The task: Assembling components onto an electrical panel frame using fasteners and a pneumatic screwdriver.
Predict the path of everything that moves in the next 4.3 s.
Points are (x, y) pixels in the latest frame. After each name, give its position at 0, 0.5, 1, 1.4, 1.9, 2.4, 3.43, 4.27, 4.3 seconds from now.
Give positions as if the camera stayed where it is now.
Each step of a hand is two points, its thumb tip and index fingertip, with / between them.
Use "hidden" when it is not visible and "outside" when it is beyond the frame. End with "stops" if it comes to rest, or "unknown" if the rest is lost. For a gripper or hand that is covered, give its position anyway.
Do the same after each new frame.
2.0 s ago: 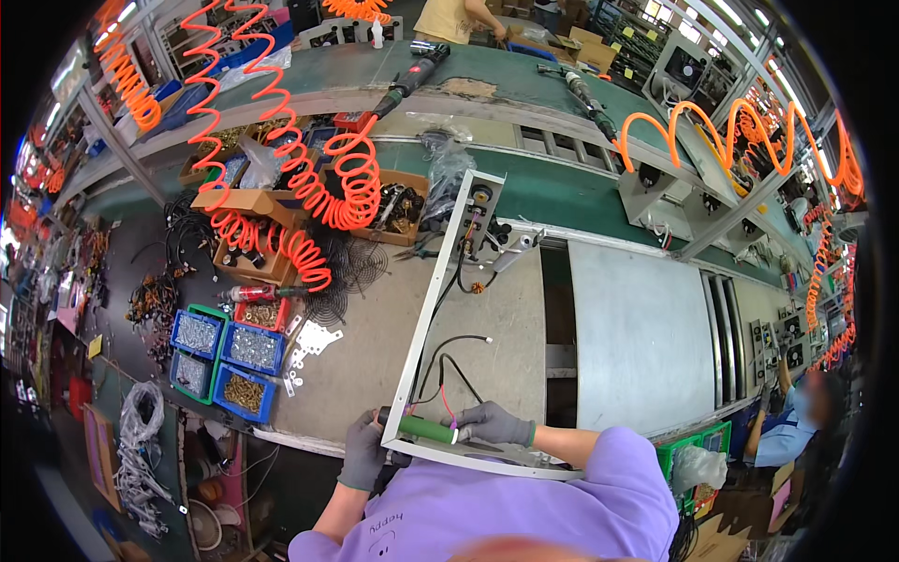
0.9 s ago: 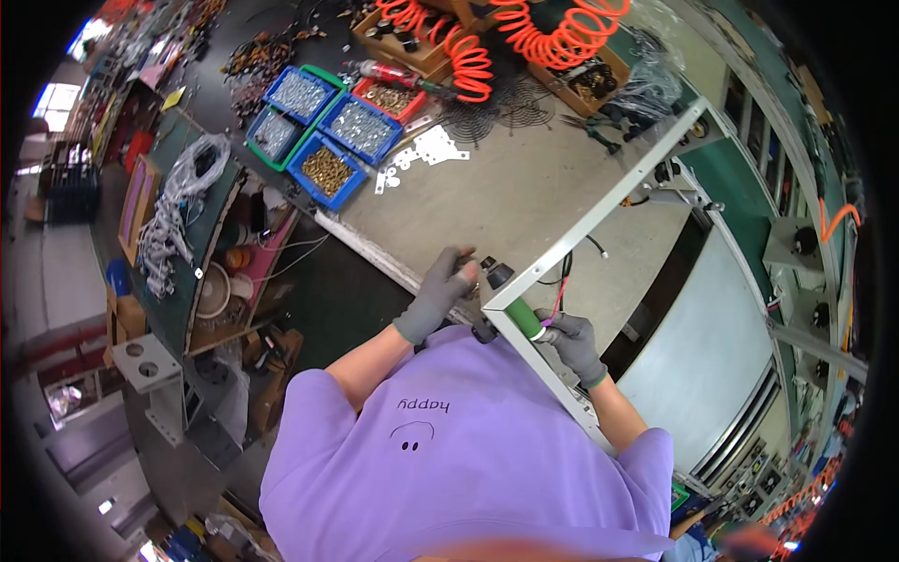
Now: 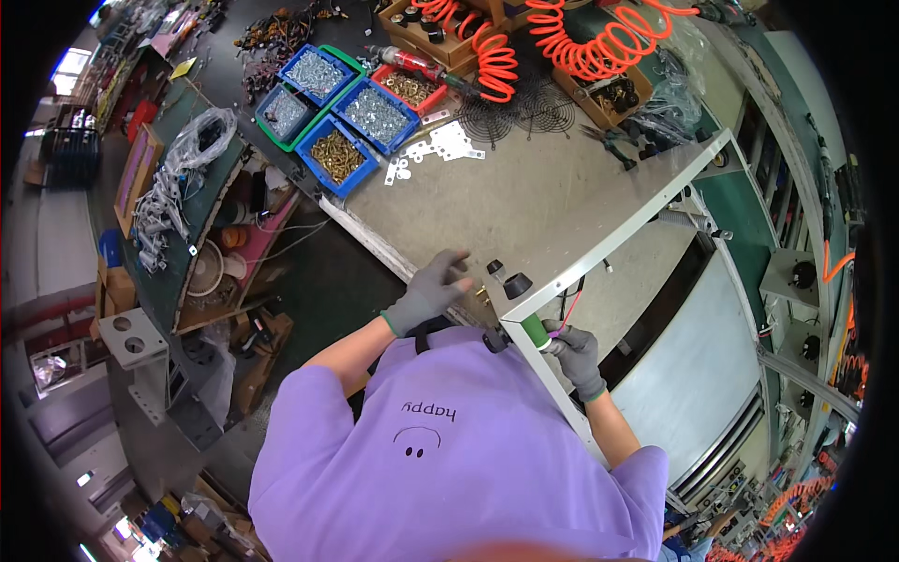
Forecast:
grey metal panel frame: (597, 236) (588, 237) (596, 240) (602, 238) (603, 253) stops
red and silver pneumatic screwdriver with orange coiled hose: (416, 65) (416, 65) (416, 65) (413, 62) (423, 63) (667, 224) (602, 398) (596, 395) (595, 394)
left hand: (470, 284)/(463, 254) (490, 286)/(491, 250) (438, 271)/(440, 247) (436, 92)/(431, 71) (415, 81)/(423, 58) (613, 154)/(670, 155) (575, 300)/(606, 300) (545, 339)/(562, 335) (537, 338)/(551, 333)
right hand: (542, 345)/(541, 326) (545, 348)/(546, 328) (542, 348)/(541, 328) (546, 360)/(550, 326) (592, 377)/(601, 352) (654, 324)/(653, 283) (584, 424)/(581, 394) (570, 414)/(569, 403) (567, 413)/(566, 402)

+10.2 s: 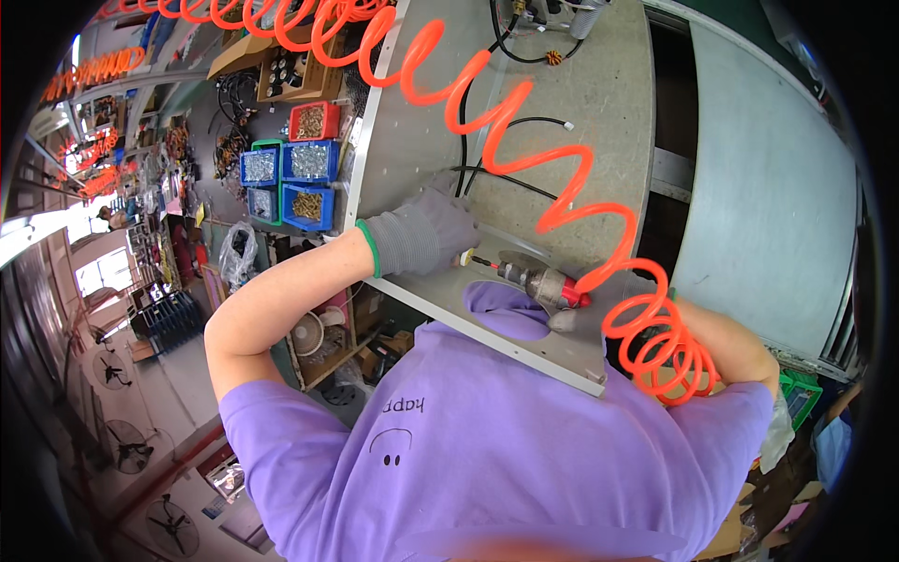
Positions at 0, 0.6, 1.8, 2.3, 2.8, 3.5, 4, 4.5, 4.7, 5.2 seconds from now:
green cylindrical resistor: (457, 254) (416, 243) (416, 243) (450, 253) (451, 253) (427, 241) stops
left hand: (447, 261)/(455, 244) (360, 214)/(366, 191) (341, 214)/(341, 199) (444, 236)/(446, 233) (438, 240)/(441, 237) (368, 229)/(383, 217) (366, 231)/(380, 220) (369, 226)/(382, 216) (374, 224)/(391, 213) (369, 223)/(388, 208)

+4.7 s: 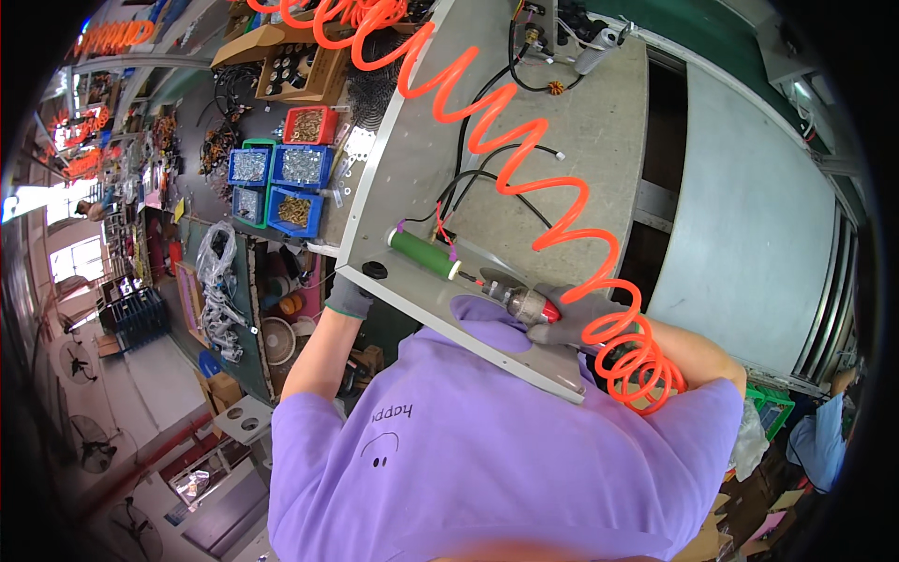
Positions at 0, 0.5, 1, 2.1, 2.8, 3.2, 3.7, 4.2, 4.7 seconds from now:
green cylindrical resistor: (423, 254) (423, 254) (423, 254) (423, 254) (443, 269) (443, 269) (443, 269) (444, 269) (421, 254)
left hand: (369, 232)/(387, 223) (363, 230)/(384, 218) (357, 230)/(378, 218) (357, 232)/(378, 221) (439, 277)/(465, 247) (431, 273)/(442, 258) (441, 267)/(438, 256) (442, 269)/(468, 252) (338, 209)/(350, 203)
right hand: (536, 338)/(537, 313) (537, 337)/(537, 313) (538, 338)/(539, 311) (536, 337)/(537, 312) (539, 331)/(555, 323) (537, 330)/(551, 323) (535, 330)/(550, 325) (535, 331)/(552, 324) (533, 331)/(540, 316)

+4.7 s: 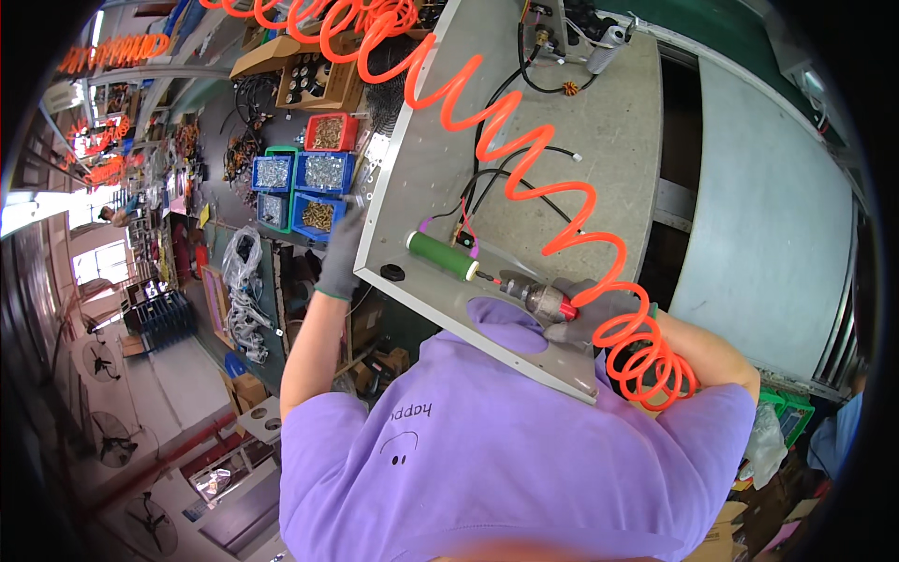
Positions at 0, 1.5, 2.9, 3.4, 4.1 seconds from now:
left hand: (363, 208)/(375, 203) (456, 274)/(465, 258) (385, 234)/(399, 221) (387, 231)/(401, 219) (394, 225)/(407, 214)

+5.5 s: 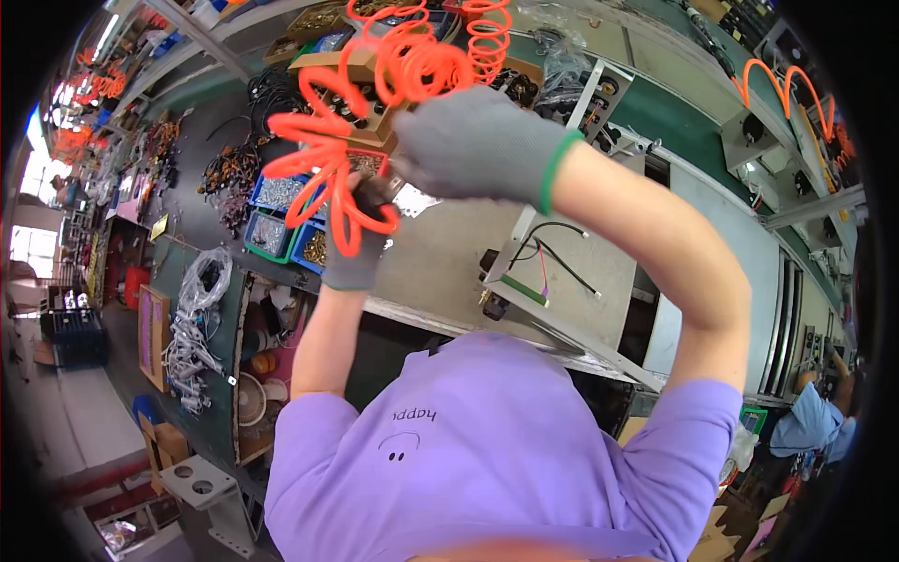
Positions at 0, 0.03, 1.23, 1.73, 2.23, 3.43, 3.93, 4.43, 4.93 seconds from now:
grey metal panel frame: (562, 232) (562, 232) (579, 224) (621, 258) (550, 256) (544, 261) stops
red and silver pneumatic screwdriver with orange coiled hose: (368, 192) (353, 201) hidden hidden hidden (326, 137) (373, 299) (358, 330) (424, 405)
left hand: (345, 196)/(371, 187) (323, 194)/(346, 191) (506, 152)/(503, 164) (515, 164)/(522, 160) (488, 235)/(490, 229) (333, 134)/(336, 128) (373, 324)/(396, 284) (334, 309)/(380, 312) (429, 382)/(437, 387)
right hand: (423, 177)/(426, 157) (438, 185)/(446, 164) (659, 368)/(639, 350) (667, 355)/(648, 363) (589, 357)/(598, 384) (402, 362)/(406, 367) (409, 310)/(395, 303) (360, 342)/(361, 330) (433, 419)/(430, 412)

